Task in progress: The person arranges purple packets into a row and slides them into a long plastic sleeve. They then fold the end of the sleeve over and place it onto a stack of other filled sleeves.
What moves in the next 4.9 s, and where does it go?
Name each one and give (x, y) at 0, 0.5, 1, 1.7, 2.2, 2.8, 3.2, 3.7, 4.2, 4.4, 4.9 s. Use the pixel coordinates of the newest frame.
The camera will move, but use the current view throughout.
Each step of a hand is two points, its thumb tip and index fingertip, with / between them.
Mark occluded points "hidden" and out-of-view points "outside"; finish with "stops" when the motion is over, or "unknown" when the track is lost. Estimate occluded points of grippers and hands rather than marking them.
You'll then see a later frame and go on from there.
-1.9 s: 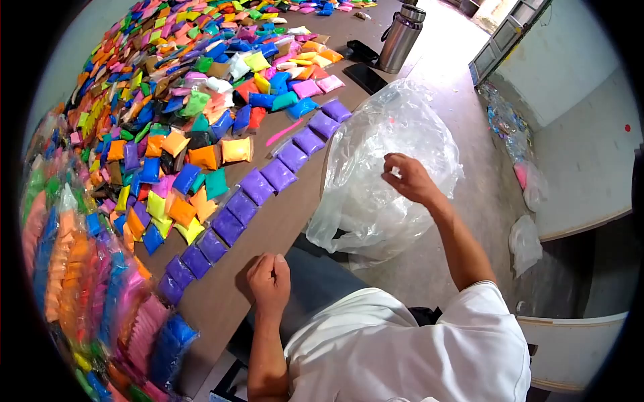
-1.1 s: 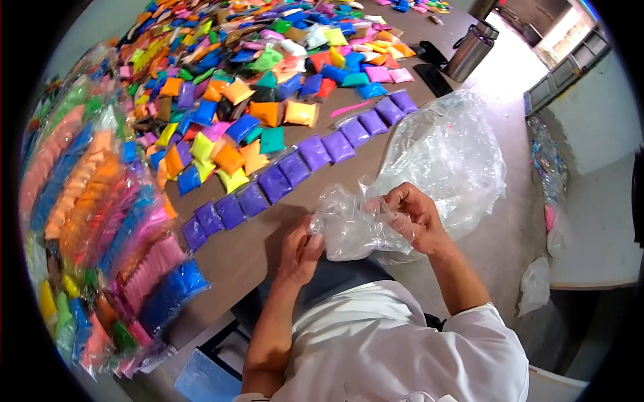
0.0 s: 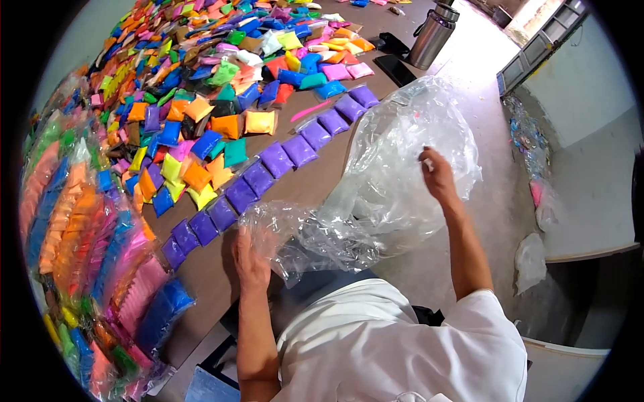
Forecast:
long clear plastic sleeve: (307, 239) (307, 245) (301, 241) (295, 219) (301, 186) (286, 208) (280, 219) (273, 223) (265, 235) (261, 242) (250, 256)
left hand: (241, 232)/(249, 217) (236, 230)/(247, 218) (240, 233)/(251, 217) (235, 227)/(252, 222) (216, 237)/(245, 246) (259, 269)/(246, 255) (267, 268)/(245, 256) (229, 274)/(240, 266) (240, 272)/(246, 266) (232, 277)/(244, 271) (201, 274)/(225, 267)
right hand: (425, 163)/(421, 156) (401, 153)/(404, 133) (356, 242)/(346, 173) (340, 178)/(337, 185) (356, 126)/(355, 137) (331, 157)/(333, 160) (315, 173)/(315, 174) (319, 158)/(332, 167) (282, 239)/(271, 215) (295, 248)/(283, 227) (331, 266)/(319, 253)

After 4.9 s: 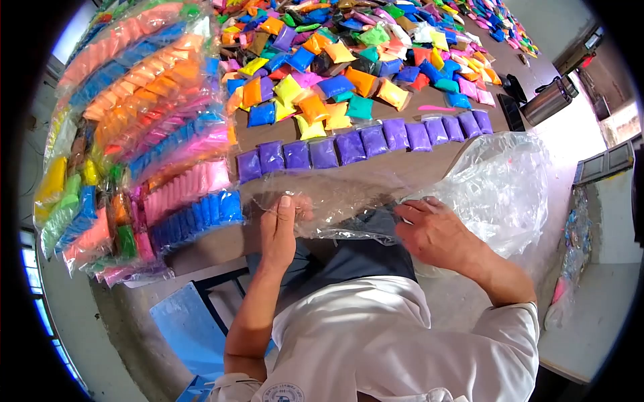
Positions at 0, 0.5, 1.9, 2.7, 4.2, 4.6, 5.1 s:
long clear plastic sleeve: (342, 204) (357, 181) (339, 181) (332, 194) (356, 199) (356, 196) (350, 199)
purple packet: (483, 122) (483, 122) (483, 122) (483, 122) (481, 121) (472, 121) (470, 128)
purple packet: (469, 125) (469, 125) (469, 125) (469, 125) (469, 125) (469, 125) (468, 138)
left hand: (284, 197)/(307, 203) (294, 198)/(311, 200) (286, 191)/(301, 197) (287, 199)/(295, 201) (298, 213)/(301, 214) (295, 214)/(300, 212) (287, 211)/(297, 216)
right hand: (408, 250)/(405, 233) (330, 248)/(323, 233) (308, 233)/(297, 212) (382, 204)/(381, 169) (480, 123)/(491, 125) (473, 121)/(476, 126) (468, 132)/(476, 129)

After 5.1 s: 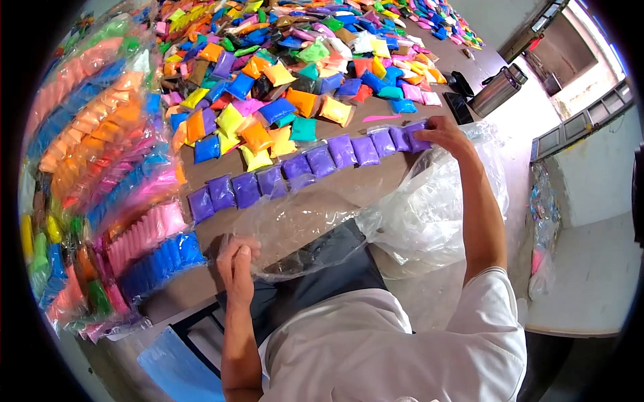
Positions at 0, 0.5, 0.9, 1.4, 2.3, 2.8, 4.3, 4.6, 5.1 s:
long clear plastic sleeve: (305, 226) (302, 226) (273, 231) (275, 205) (305, 205) (311, 218) (302, 227) (279, 225) (283, 225)
purple packet: (418, 133) (405, 169) (272, 250) (260, 241) (245, 240) (264, 241) (265, 240) (245, 241) (245, 240)
purple packet: (417, 143) (418, 154) (282, 238) (270, 234) (266, 248) (276, 241) (273, 239) (267, 244) (266, 245)
purple packet: (401, 139) (401, 139) (401, 139) (401, 139) (401, 139) (399, 137) (370, 233) (283, 225) (279, 234)
purple packet: (382, 143) (382, 143) (382, 143) (382, 143) (382, 143) (382, 143) (380, 223) (292, 219) (288, 227)
left hand: (245, 248)/(256, 251) (248, 245)/(257, 248) (247, 246)/(257, 246) (237, 224)/(253, 225) (258, 229)/(255, 224) stops
right hand: (417, 137)/(424, 132) (415, 167)/(420, 133) (280, 258)/(284, 222) (274, 250)/(273, 220) (273, 256)/(272, 234) (405, 131)/(413, 133) (357, 255)/(383, 207) (287, 239)/(298, 210) (297, 248)/(299, 220)

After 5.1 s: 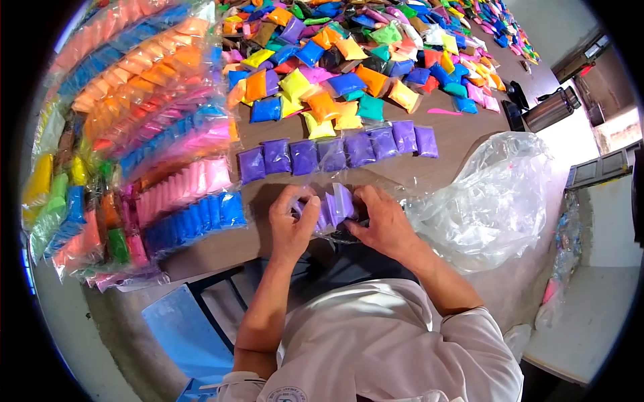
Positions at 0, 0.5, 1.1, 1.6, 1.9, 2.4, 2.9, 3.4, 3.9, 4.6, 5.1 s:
long clear plastic sleeve: (340, 199) (348, 198) (368, 200) (368, 200) (367, 197) (368, 199) (365, 200) (351, 200) (349, 197) (359, 195) (358, 194)
purple packet: (426, 141) (426, 141) (424, 140) (419, 128) (405, 132) (413, 135) (401, 230) (366, 215) (355, 200) stops
purple packet: (404, 137) (404, 137) (404, 137) (404, 137) (402, 145) (410, 147) (406, 218) (376, 209) (368, 198) stops
right hand: (349, 226)/(357, 197) (352, 223)/(355, 198) (424, 140)/(437, 136) (419, 131)/(421, 131) (403, 136)/(417, 131) (406, 146)/(414, 136) (391, 243)/(400, 212) (368, 229)/(379, 185) (361, 217)/(367, 176) (413, 113)/(415, 106) (382, 141)/(388, 136)

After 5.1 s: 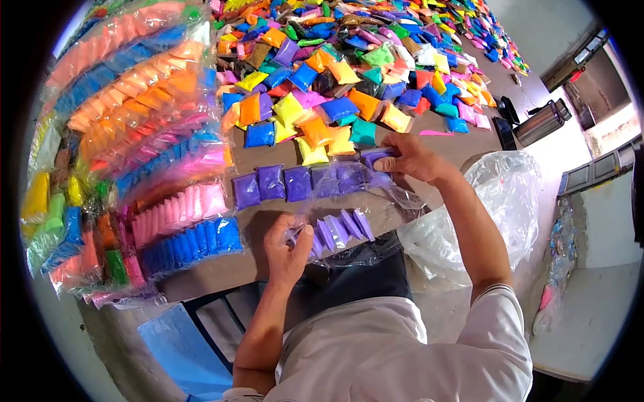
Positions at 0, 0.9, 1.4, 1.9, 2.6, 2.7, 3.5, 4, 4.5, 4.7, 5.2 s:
purple packet: (378, 161) (367, 168) (423, 240) (371, 227) (373, 222) (372, 223) hidden hidden hidden hidden hidden
purple packet: (351, 178) (355, 182) (433, 231) (382, 222) (382, 220) (382, 220) hidden hidden hidden hidden hidden
purple packet: (325, 181) (325, 181) (325, 181) (325, 181) (325, 181) (325, 181) (318, 178) (301, 178) (307, 161) (384, 130) (409, 213)
purple packet: (298, 183) (298, 183) (298, 183) (298, 183) (298, 183) (298, 183) (298, 183) (298, 183) (309, 173) (377, 141) (419, 212)
right hand: (374, 167)/(381, 162) (367, 186)/(365, 162) (425, 261)/(438, 225) (383, 249)/(385, 205) (402, 217)/(402, 207) (373, 167)/(368, 154) (322, 186)/(323, 164) (302, 182)/(309, 159) (311, 172)/(304, 143) (385, 150)/(383, 117) (405, 225)/(417, 206)

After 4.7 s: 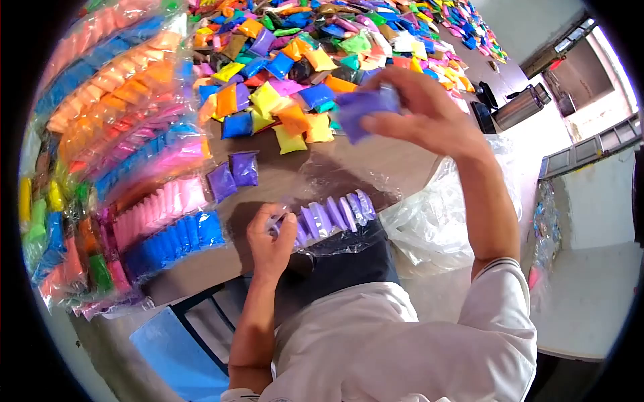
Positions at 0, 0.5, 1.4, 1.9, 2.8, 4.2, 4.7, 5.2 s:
purple packet: (364, 109) (392, 195) (374, 200) (376, 200) (375, 200) hidden hidden hidden
purple packet: (357, 123) (402, 194) (383, 193) (385, 194) (383, 196) hidden hidden hidden
purple packet: (243, 169) (243, 169) (243, 169) (243, 169) (259, 139) (402, 178) (396, 189) (385, 193)
right hand: (366, 128)/(363, 97) (388, 206)/(399, 187) (394, 209)/(396, 190) (368, 121)/(365, 117) (277, 134)/(283, 118) (405, 190)/(418, 190) (397, 197)/(410, 188) (390, 187)/(400, 188)

